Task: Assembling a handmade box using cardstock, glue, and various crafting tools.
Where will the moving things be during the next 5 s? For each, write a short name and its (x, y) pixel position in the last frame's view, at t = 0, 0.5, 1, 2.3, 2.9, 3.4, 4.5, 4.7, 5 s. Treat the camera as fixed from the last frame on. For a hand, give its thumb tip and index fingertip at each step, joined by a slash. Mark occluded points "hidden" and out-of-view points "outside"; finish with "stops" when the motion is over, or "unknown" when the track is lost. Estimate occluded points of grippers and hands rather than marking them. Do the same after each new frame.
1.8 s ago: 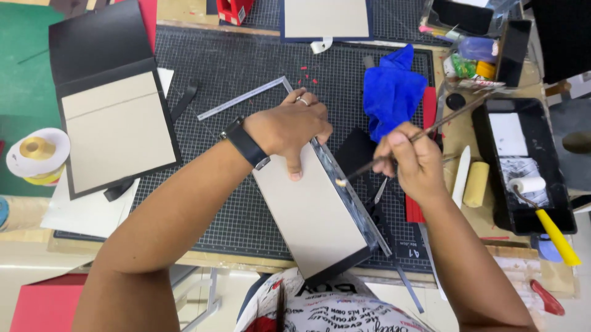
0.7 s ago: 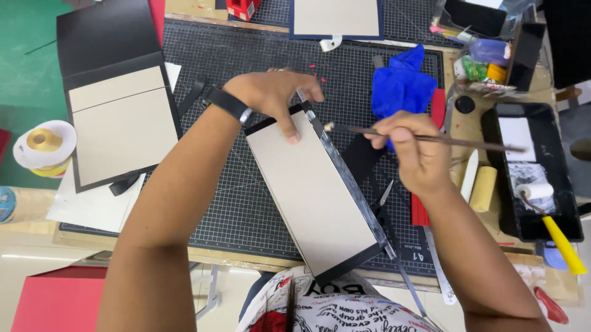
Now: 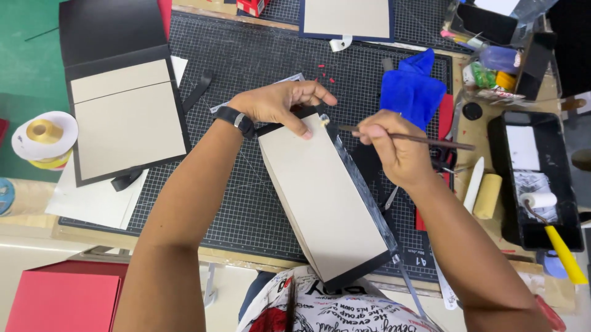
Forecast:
long thin glue brush: (399, 136) (423, 136) (408, 88) (388, 51) (378, 48) (375, 47) (381, 47) (392, 47) (383, 50)
left hand: (312, 139)/(337, 102) (309, 141)/(333, 103) (306, 142)/(330, 92) (305, 137)/(326, 81) (305, 134)/(323, 75) (306, 133)/(320, 72) (304, 133)/(315, 65) stops
right hand: (372, 123)/(362, 132) (400, 129)/(386, 148) (390, 85)/(377, 103) (368, 46)/(362, 66) (357, 43)/(357, 68) (355, 40)/(356, 68) (362, 39)/(361, 61) (374, 37)/(368, 61) (363, 42)/(360, 65)

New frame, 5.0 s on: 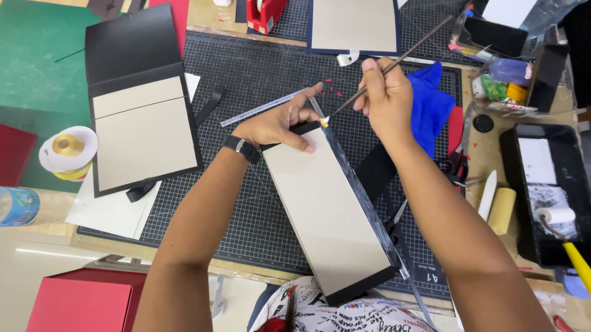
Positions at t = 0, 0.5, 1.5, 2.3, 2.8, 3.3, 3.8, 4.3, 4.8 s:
black-edged cardboard box: (331, 212) (331, 210) (332, 207) (328, 204) (326, 202) (293, 254) (313, 202) (317, 190) (320, 195)
long thin glue brush: (387, 69) (400, 89) (426, 116) (452, 166) outside (552, 256) (558, 267) stops
white bone folder: (488, 196) (488, 196) (488, 196) (488, 196) (488, 196) (488, 196) (482, 195) (498, 177) (291, 175)
left hand: (311, 149)/(322, 85) (311, 155)/(332, 89) (310, 146)/(367, 110) (311, 147)/(373, 117) (368, 316)/(398, 270) outside/(233, 277) (225, 236)/(232, 207) (267, 196)/(222, 170) (272, 197)/(230, 171)
right hand: (367, 62)/(365, 84) (379, 83)/(371, 107) (394, 113)/(390, 137) (445, 146)/(434, 161) outside (549, 252)/(539, 231) (468, 222)/(479, 209) (501, 202)/(511, 192) (300, 181)/(295, 176)

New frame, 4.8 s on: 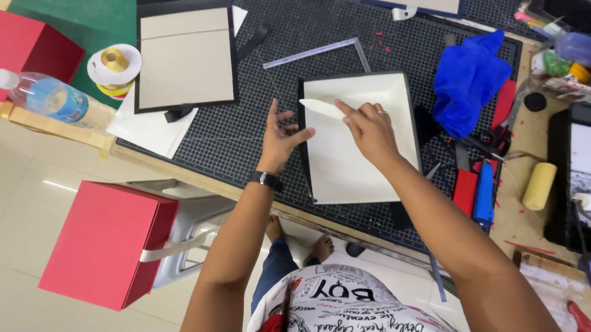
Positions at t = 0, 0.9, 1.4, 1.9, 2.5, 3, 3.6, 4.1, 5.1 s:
black-edged cardboard box: (358, 138) (361, 135) (366, 138) (373, 140) (370, 137) (372, 143) (397, 138) (397, 138) (382, 137)
white bone folder: (334, 113) (390, 120) (401, 163) (397, 173) (377, 128) (360, 88) (587, 74) (575, 225) (353, 125)
left hand: (312, 131)/(272, 103) (312, 168)/(274, 123) (326, 194)/(284, 147) (308, 180)/(287, 125) (263, 164)/(260, 139) (264, 157)/(261, 134) (450, 72)/(441, 21) (475, 104)/(473, 109) (320, 146)/(293, 97)
right hand: (344, 118)/(339, 112) (394, 131)/(397, 111) (393, 178)/(411, 150) (387, 179)/(382, 162) (317, 160)/(319, 159) (336, 112)/(341, 113) (590, 92)/(588, 95) (571, 241)/(564, 240) (362, 134)/(352, 119)

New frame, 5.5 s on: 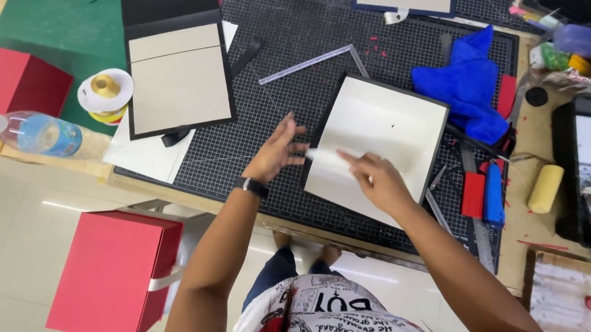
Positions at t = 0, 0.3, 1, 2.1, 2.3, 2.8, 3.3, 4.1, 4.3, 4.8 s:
black-edged cardboard box: (377, 149) (376, 146) (375, 151) (328, 176) (329, 175) (328, 172) (328, 174) stops
white bone folder: (337, 160) (327, 180) (366, 77) (447, 205) stops
left hand: (292, 120)/(291, 117) (328, 140)/(310, 95) (326, 143)/(316, 95) (382, 145)/(376, 146) (386, 142)/(379, 141) (386, 136)/(379, 137) (380, 138)/(377, 138) (364, 131)/(359, 132) (339, 122)/(334, 127) (323, 115)/(317, 118)
right hand: (351, 171)/(341, 164) (343, 184)/(326, 178) (376, 90)/(371, 69) (395, 172)/(404, 168) (395, 173)/(402, 171) (396, 151)/(403, 146) (401, 140)/(392, 139) (370, 131)/(364, 131) (367, 133)/(363, 130) (350, 126)/(344, 125)

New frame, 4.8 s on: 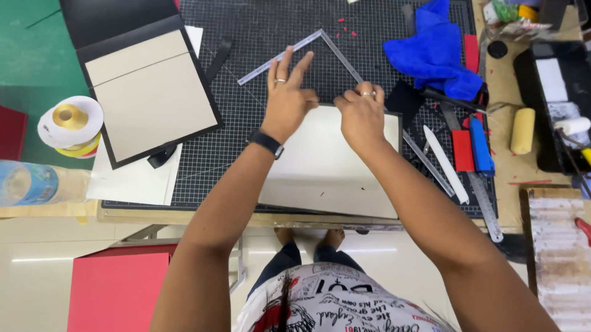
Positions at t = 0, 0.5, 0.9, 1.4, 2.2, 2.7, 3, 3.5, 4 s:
black-edged cardboard box: (331, 160) (330, 161) (330, 163) (330, 160) (331, 157) (383, 207) outside outside outside
left hand: (317, 102)/(312, 106) (303, 99)/(300, 105) (299, 104)/(299, 90) (288, 104)/(284, 98) (288, 101)/(265, 75) (313, 178)/(293, 131) (552, 281)/outside outside outside/(562, 312)
right hand: (345, 108)/(339, 108) (328, 106)/(326, 107) (308, 103)/(305, 101) (387, 120)/(392, 106) (392, 116)/(393, 114) (520, 220)/(498, 189) outside outside outside

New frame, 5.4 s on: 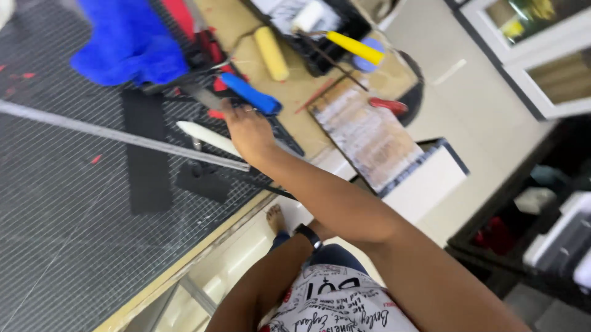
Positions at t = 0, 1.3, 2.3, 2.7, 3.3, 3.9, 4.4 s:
black-edged cardboard box: (416, 184) (424, 209) (434, 194) (433, 191) (409, 223) (411, 215) (398, 219)
red plastic squeegee: (222, 111) (416, 209) (407, 203) (409, 208) (420, 177) (428, 220) (417, 208)
left hand: (367, 231)/(359, 208) (387, 251)/(376, 229) (400, 234)/(390, 211) (398, 235)/(387, 211) (380, 263)/(371, 239) (368, 259)/(360, 236) (365, 261)/(358, 238)
right hand: (234, 117)/(224, 102) (428, 222)/(409, 211) (419, 208)/(402, 204) (417, 217)/(402, 210) (431, 179)/(421, 175) (440, 229)/(421, 225) (441, 208)/(420, 208)

